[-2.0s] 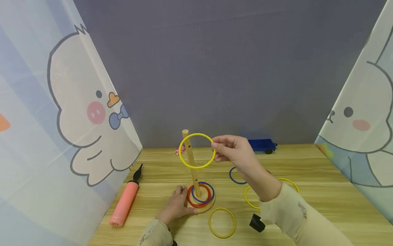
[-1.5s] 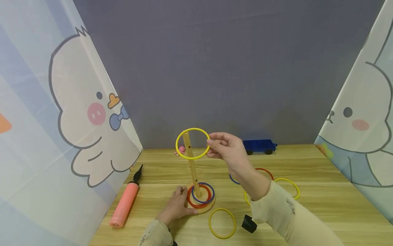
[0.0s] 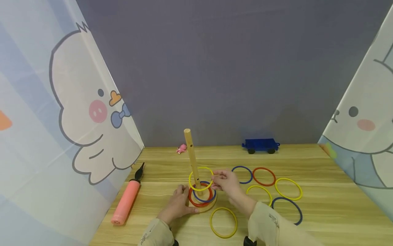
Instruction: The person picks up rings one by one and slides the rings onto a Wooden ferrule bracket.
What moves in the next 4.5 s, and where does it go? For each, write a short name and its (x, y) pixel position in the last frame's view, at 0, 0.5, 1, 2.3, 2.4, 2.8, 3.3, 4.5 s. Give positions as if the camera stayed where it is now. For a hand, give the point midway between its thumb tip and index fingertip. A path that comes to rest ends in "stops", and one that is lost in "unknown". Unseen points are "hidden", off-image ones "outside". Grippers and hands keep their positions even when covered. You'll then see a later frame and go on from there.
yellow plastic ring: (201, 178) (202, 193) stops
yellow plastic ring: (223, 222) (223, 222) (223, 222) (229, 220) (229, 219) (226, 208) (220, 188) (205, 149)
right hand: (212, 179) (210, 192) (216, 197) (239, 217) (239, 217) (236, 204) (232, 184) (221, 150)

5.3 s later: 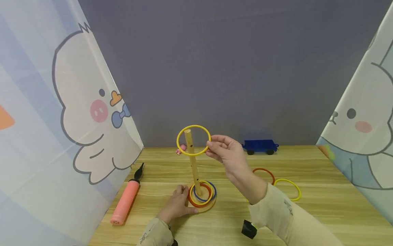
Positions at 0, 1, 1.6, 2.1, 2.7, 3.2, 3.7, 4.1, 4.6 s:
yellow plastic ring: (194, 140) (200, 167) (203, 190) stops
blue plastic ring: (241, 175) (241, 175) (241, 175) (241, 175) (240, 174) (229, 190) (230, 198) (228, 195) (217, 190)
right hand: (208, 142) (211, 170) (211, 190) (219, 189) (242, 189) (242, 192) (242, 197) (237, 196) (227, 187)

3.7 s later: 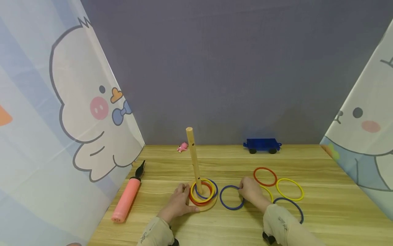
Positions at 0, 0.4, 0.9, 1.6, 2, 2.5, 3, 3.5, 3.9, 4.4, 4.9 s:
blue plastic ring: (232, 197) (229, 195) (219, 190) (208, 177) (201, 159) (197, 142) (195, 138) (199, 147) (203, 164) (204, 185) (205, 189)
right hand: (244, 196) (239, 195) (229, 187) (220, 172) (214, 155) (212, 142) (210, 138) (212, 147) (214, 163) (214, 182) (215, 187)

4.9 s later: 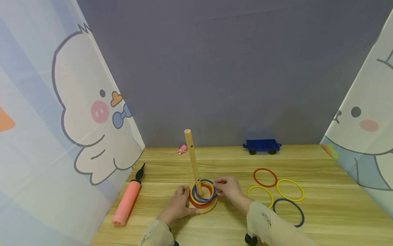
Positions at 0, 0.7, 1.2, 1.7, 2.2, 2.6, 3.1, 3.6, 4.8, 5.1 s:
red plastic ring: (265, 178) (265, 178) (265, 177) (263, 182) (254, 178) (243, 178) (229, 181) (216, 177) (197, 143) (195, 141)
right hand: (215, 188) (270, 178) (282, 183) (279, 188) (267, 178) (254, 176) (240, 176) (228, 172) (213, 141) (210, 138)

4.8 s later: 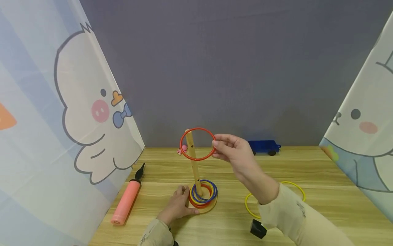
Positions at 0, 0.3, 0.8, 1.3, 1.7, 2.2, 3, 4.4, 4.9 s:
red plastic ring: (198, 143) (195, 141) (192, 145) (203, 166) (204, 186) (203, 193) stops
yellow plastic ring: (291, 193) (291, 193) (291, 193) (291, 193) (291, 193) (291, 193) (291, 193) (290, 194) (278, 187)
right hand: (213, 141) (210, 139) (206, 142) (214, 165) (214, 184) (214, 189) (265, 197) (310, 204) (295, 190)

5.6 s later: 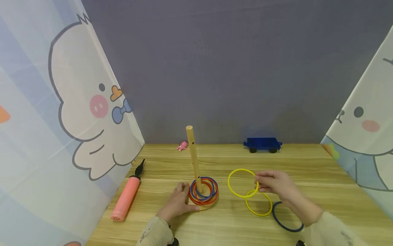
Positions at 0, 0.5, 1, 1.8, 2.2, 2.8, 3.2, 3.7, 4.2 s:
yellow plastic ring: (243, 183) (227, 166) (213, 155) (199, 139) (196, 139) (202, 158) (202, 180) (203, 189) (200, 193)
right hand: (257, 179) (242, 163) (228, 151) (217, 138) (212, 139) (214, 161) (214, 183) (214, 191) (248, 196)

